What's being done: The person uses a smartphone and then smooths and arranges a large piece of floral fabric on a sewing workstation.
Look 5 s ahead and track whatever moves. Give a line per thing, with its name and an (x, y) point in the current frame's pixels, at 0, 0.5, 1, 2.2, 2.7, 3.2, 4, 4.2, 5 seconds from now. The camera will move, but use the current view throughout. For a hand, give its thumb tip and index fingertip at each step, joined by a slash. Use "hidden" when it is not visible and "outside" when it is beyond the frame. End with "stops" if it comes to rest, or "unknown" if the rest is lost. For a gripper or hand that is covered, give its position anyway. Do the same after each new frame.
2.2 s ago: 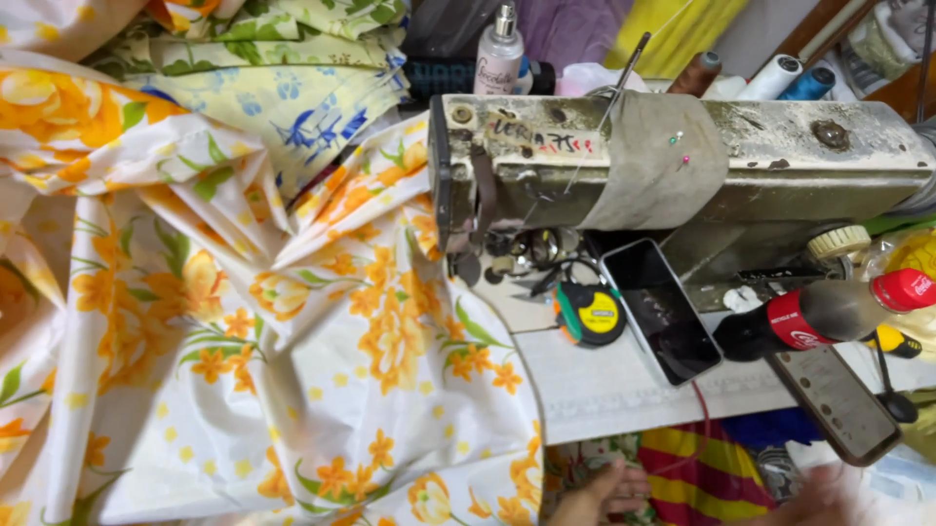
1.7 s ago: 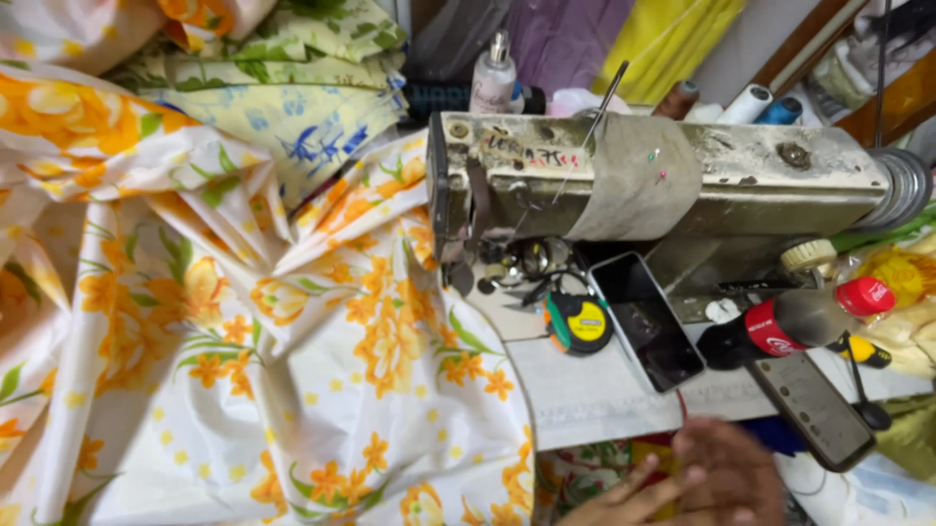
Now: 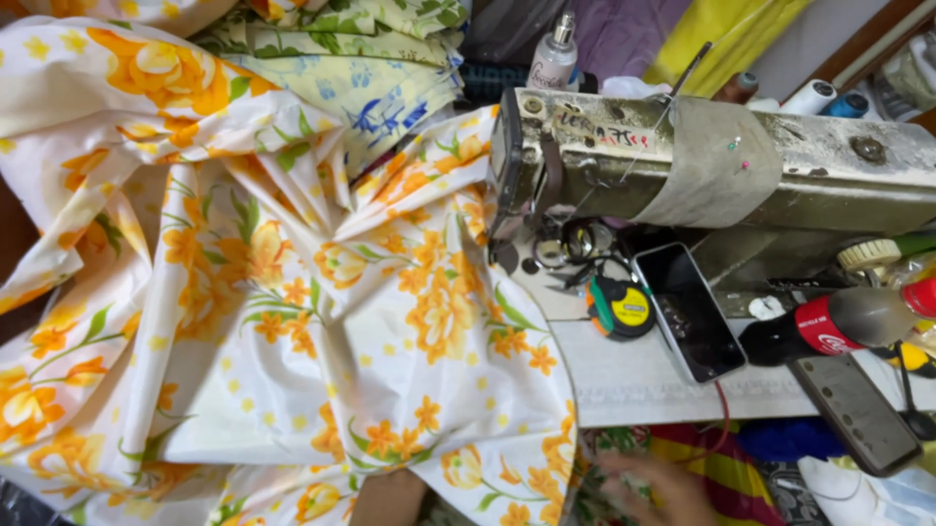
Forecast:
smartphone in a pale case: (689, 313) (687, 306) (750, 387) (566, 350) (543, 336) (546, 340) (545, 342) (547, 342) (552, 345)
right hand: (609, 486)/(604, 465) (660, 342)/(725, 291) (695, 404)/(782, 369) (604, 336)/(556, 319) (539, 363)/(524, 307) (550, 384)/(547, 302) (539, 385)/(549, 307) (543, 384)/(554, 306) (547, 367)/(556, 311)

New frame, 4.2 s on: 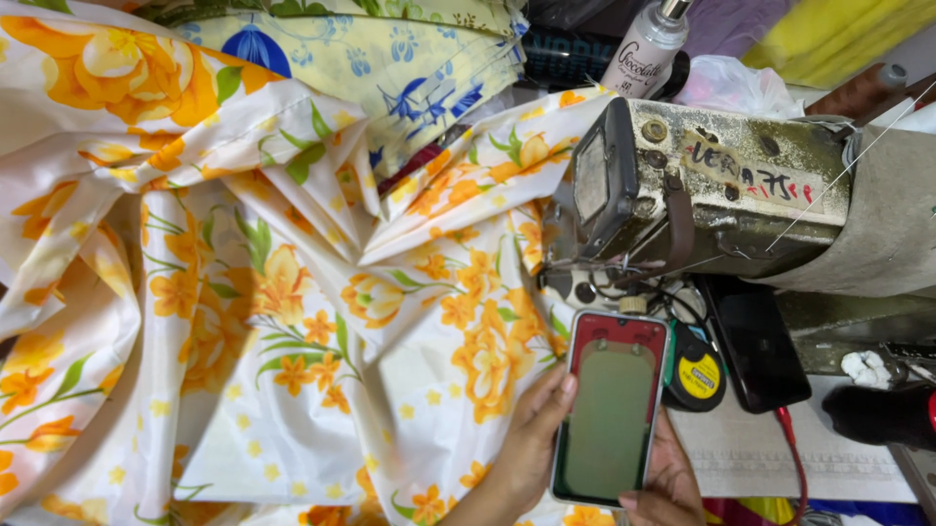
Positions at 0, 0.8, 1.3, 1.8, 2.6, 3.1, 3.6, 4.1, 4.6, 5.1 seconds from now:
left hand: (575, 377)/(604, 361) (628, 443)/(608, 368) (580, 384)/(609, 365) (591, 396)/(609, 373) (574, 382)/(602, 372) (577, 382)/(603, 370) (579, 383)/(606, 371) (576, 383)/(599, 358) (582, 391)/(608, 367) (586, 391)/(607, 371)
right hand: (618, 496)/(630, 378) (618, 461)/(628, 378) (627, 453)/(631, 376) (617, 463)/(629, 380) (622, 455)/(633, 378) (627, 436)/(636, 381) (637, 436)/(636, 379) (601, 496)/(656, 363) (633, 490)/(650, 371) (625, 487)/(636, 374)

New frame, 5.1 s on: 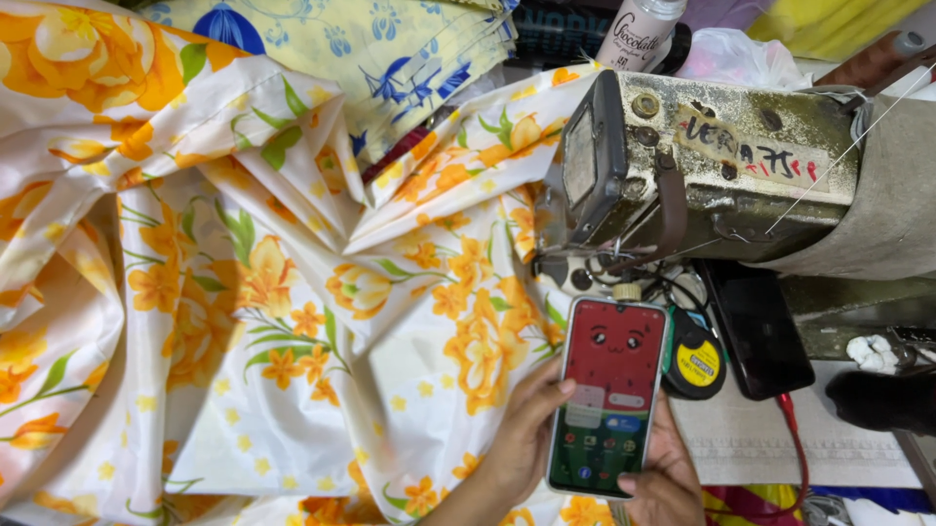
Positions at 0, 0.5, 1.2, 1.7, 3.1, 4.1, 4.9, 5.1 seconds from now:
left hand: (577, 382)/(599, 361) (576, 381)/(598, 360) (572, 377)/(596, 355) (574, 377)/(598, 362) (581, 386)/(602, 372) (593, 392)/(601, 369) (558, 362)/(595, 379) (562, 366)/(599, 368)
right hand: (617, 479)/(630, 363) (618, 448)/(622, 365) (601, 460)/(626, 367) (634, 433)/(630, 366) (619, 438)/(625, 364) (615, 440)/(622, 368) (618, 435)/(626, 367) (623, 434)/(629, 368)

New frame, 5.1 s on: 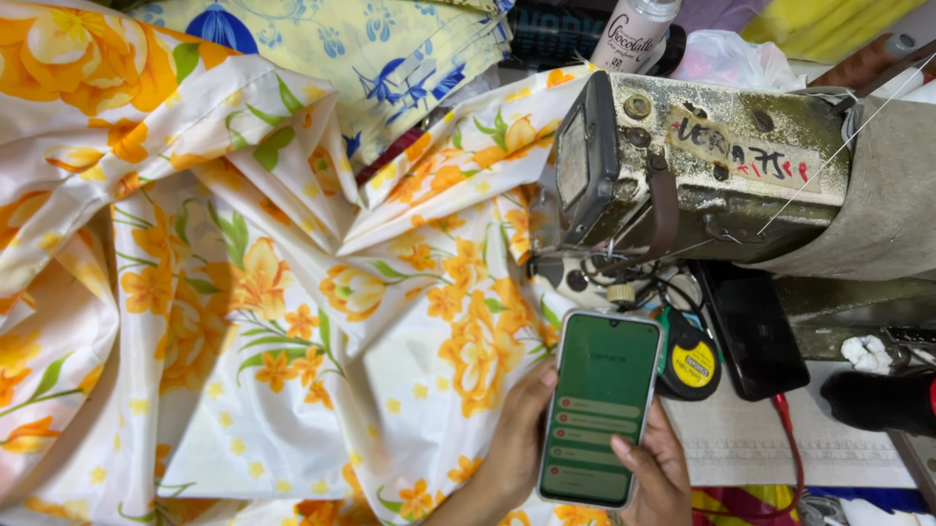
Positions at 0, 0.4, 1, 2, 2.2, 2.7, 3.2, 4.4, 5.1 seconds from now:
left hand: (556, 369)/(593, 371) (568, 387)/(591, 378) (563, 379)/(594, 368) (568, 383)/(592, 376) (570, 384)/(594, 373) (570, 383)/(593, 376) (569, 384)/(591, 375) (577, 391)/(597, 373) (562, 410)/(591, 364)
right hand: (618, 437)/(624, 371) (606, 455)/(615, 374) (622, 435)/(621, 373) (600, 452)/(617, 370) (605, 441)/(615, 370) (615, 427)/(619, 368) (600, 455)/(615, 368) (607, 446)/(613, 369) (586, 478)/(643, 371)

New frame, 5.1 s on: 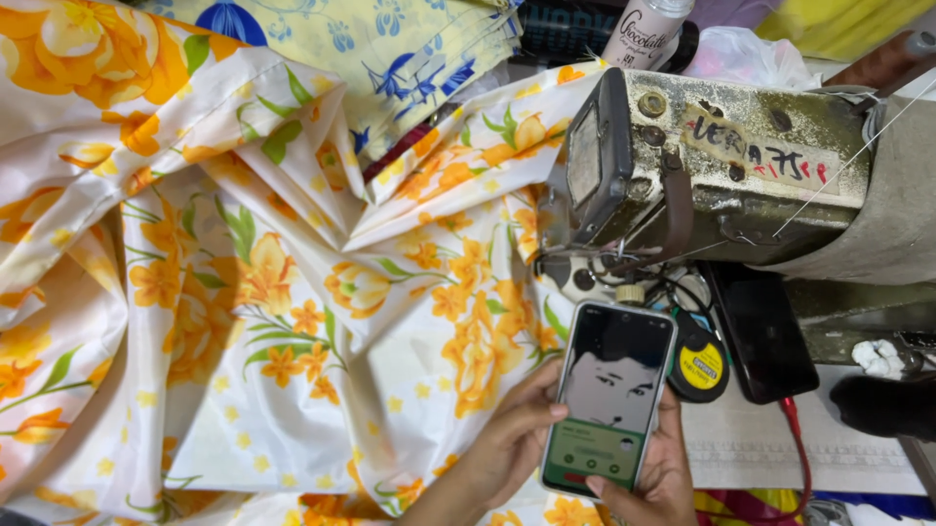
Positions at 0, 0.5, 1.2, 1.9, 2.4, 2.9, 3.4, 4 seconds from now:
left hand: (569, 409)/(598, 363) (567, 411)/(599, 369) (585, 430)/(595, 363) (576, 428)/(593, 358) (564, 458)/(591, 369) (589, 452)/(586, 362) stops

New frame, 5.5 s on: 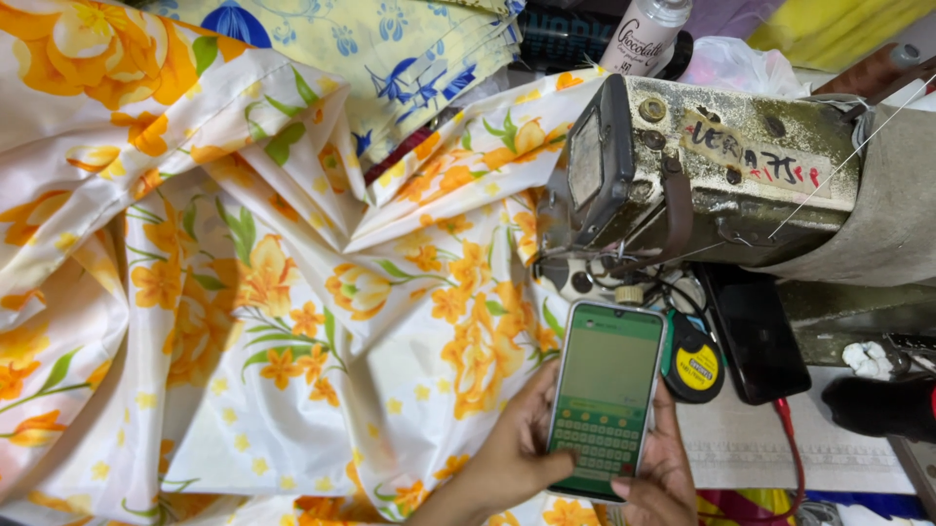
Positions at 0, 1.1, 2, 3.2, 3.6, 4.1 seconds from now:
left hand: (586, 450)/(592, 360) (577, 451)/(596, 365) (595, 428)/(595, 364) (585, 475)/(589, 352) stops

